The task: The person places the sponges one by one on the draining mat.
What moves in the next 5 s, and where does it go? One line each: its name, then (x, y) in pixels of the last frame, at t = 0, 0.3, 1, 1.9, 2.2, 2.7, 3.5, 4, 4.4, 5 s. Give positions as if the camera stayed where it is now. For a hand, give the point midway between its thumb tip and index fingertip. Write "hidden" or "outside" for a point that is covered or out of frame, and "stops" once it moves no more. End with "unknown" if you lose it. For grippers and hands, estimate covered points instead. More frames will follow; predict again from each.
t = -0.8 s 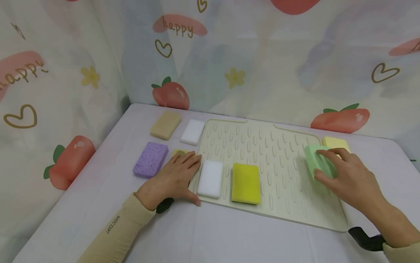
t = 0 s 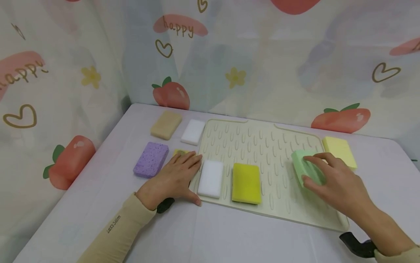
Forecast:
light green sponge: (308, 169) (304, 171) (291, 179) (286, 184) (285, 187) stops
right hand: (310, 169) (307, 172) (294, 179) (286, 184) (283, 187) (281, 190) (299, 173) (315, 164) (324, 161) (339, 158)

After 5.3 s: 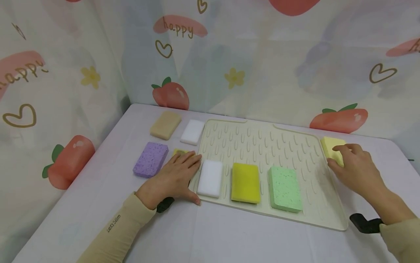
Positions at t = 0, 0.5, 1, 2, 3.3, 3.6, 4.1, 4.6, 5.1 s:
right hand: (338, 156) (338, 153) (338, 151) (338, 151) (340, 151) (343, 149) (340, 150) (337, 151) (336, 154)

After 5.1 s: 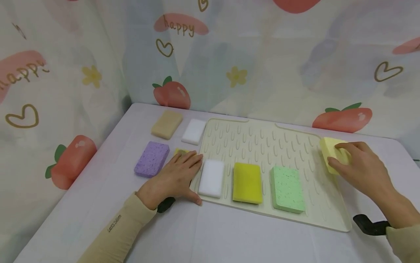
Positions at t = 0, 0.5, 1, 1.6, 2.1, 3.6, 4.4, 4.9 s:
pale yellow sponge: (336, 156) (334, 161) (330, 166) (327, 174) (323, 182) (322, 194) stops
right hand: (340, 154) (338, 158) (333, 164) (328, 171) (324, 178) (322, 189) (337, 171) (334, 173)

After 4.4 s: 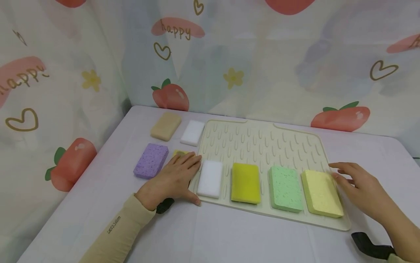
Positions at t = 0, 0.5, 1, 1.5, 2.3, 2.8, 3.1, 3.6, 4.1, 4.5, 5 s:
golden yellow sponge with a gray spot: (178, 156) (178, 156) (178, 156) (178, 156) (191, 168) (192, 167) (194, 160) (206, 152) (222, 148) (233, 147) (246, 144)
left hand: (208, 181) (208, 181) (207, 180) (196, 166) (197, 167) (195, 162) (196, 154) (210, 147) (226, 149) (236, 150) (251, 153)

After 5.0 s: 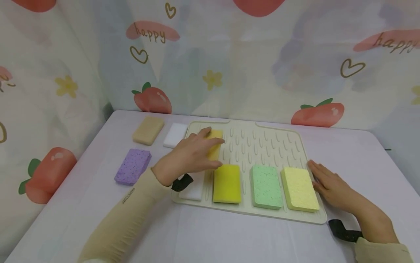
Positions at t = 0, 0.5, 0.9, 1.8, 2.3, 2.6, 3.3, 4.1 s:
golden yellow sponge with a gray spot: (213, 148) (228, 144) (237, 143) (263, 143) (283, 140) (290, 143) (296, 147) (292, 149)
left hand: (230, 153) (241, 150) (250, 149) (274, 146) (291, 143) (299, 147) (307, 152) (300, 151)

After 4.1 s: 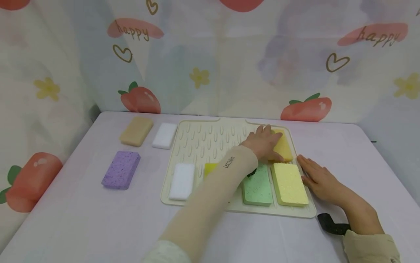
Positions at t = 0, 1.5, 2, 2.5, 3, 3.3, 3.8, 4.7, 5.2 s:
white sponge: (165, 135) (165, 135) (165, 135) (165, 135) (165, 135) hidden hidden hidden (169, 127)
left hand: (289, 147) (244, 137) (227, 138) (213, 139) (201, 139) unknown

